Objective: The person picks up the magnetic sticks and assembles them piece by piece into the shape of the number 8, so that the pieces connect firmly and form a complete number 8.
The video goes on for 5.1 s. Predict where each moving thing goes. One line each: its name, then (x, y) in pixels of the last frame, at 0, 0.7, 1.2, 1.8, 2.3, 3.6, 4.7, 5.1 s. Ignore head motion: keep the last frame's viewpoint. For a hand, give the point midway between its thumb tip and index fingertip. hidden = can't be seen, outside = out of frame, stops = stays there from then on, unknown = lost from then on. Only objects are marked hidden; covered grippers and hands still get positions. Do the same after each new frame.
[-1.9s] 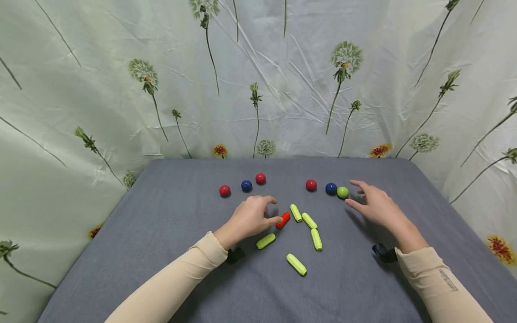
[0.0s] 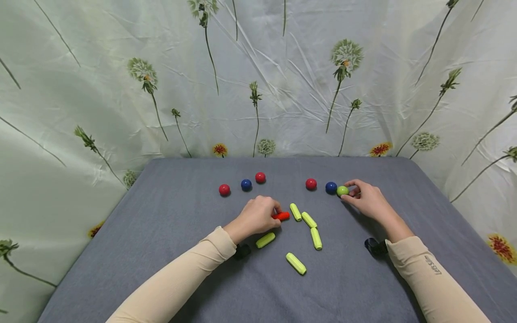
red magnetic stick: (283, 216) (277, 198) (281, 195) (286, 193) (291, 194) (293, 196) stops
green magnetic ball: (343, 191) (342, 193) (340, 195) (325, 198) (314, 200) (309, 198) stops
left hand: (278, 220) (273, 201) (278, 196) (283, 194) (287, 196) (290, 197) stops
right hand: (343, 193) (343, 195) (340, 196) (325, 199) (313, 201) (308, 200) stops

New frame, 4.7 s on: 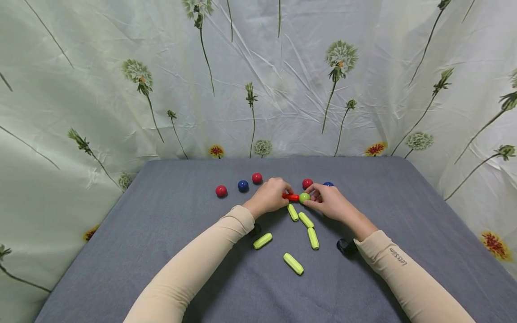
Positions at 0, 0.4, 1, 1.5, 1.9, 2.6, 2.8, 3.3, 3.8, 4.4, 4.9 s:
left hand: (288, 199) (288, 199) (283, 197) (277, 196) (264, 188) (243, 182) (241, 183) (241, 183) (243, 185) stops

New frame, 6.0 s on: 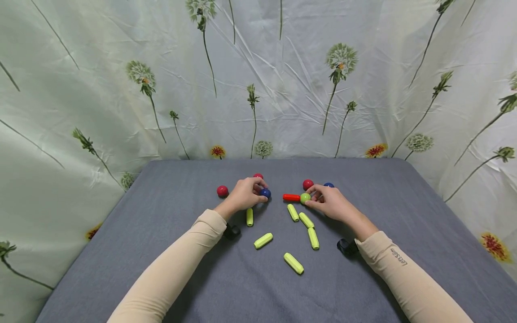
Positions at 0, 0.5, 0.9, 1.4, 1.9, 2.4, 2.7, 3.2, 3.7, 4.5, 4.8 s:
blue magnetic ball: (265, 195) (273, 196) stops
yellow-green magnetic stick: (292, 212) (292, 212) (292, 212) (292, 212) (292, 212) (292, 212) (292, 212) (293, 213) (291, 212) (283, 215) (281, 216)
left hand: (265, 195) (272, 197) (275, 198) (276, 198) (277, 198) (278, 197) (288, 208) (294, 216) (293, 219) (286, 222) (284, 222)

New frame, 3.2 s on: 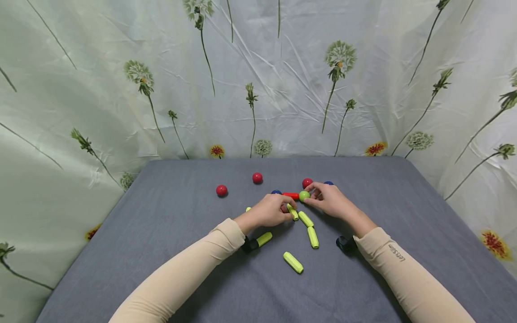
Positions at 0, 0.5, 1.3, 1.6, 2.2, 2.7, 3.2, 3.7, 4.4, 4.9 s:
yellow-green magnetic stick: (292, 212) (290, 212) (282, 214) (280, 216) (279, 215) (278, 215) (275, 212) (273, 209) stops
left hand: (293, 215) (293, 218) (285, 221) (283, 221) (279, 218) (277, 218) (274, 215) (271, 213) stops

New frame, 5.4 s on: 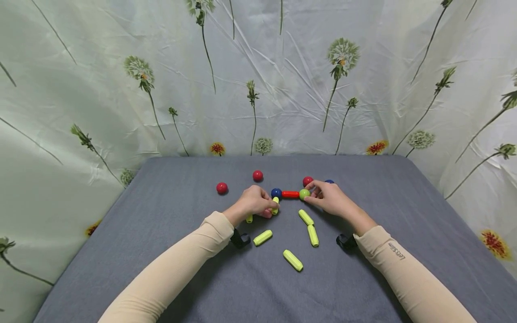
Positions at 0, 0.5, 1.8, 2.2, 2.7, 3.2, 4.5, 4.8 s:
left hand: (274, 209) (275, 209) (274, 207) (271, 199) (275, 193) stops
right hand: (303, 196) (303, 196) (303, 196) (303, 196) (303, 196) (303, 196) (314, 187) (325, 182)

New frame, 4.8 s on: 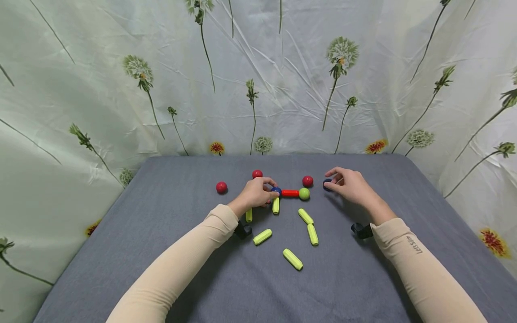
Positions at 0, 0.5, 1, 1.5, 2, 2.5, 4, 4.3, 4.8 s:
blue magnetic ball: (328, 184) (329, 185) (328, 185) (328, 186) (327, 188) (317, 191) (278, 220) stops
right hand: (324, 181) (329, 184) (328, 184) (329, 186) (328, 189) (316, 192) (277, 222) stops

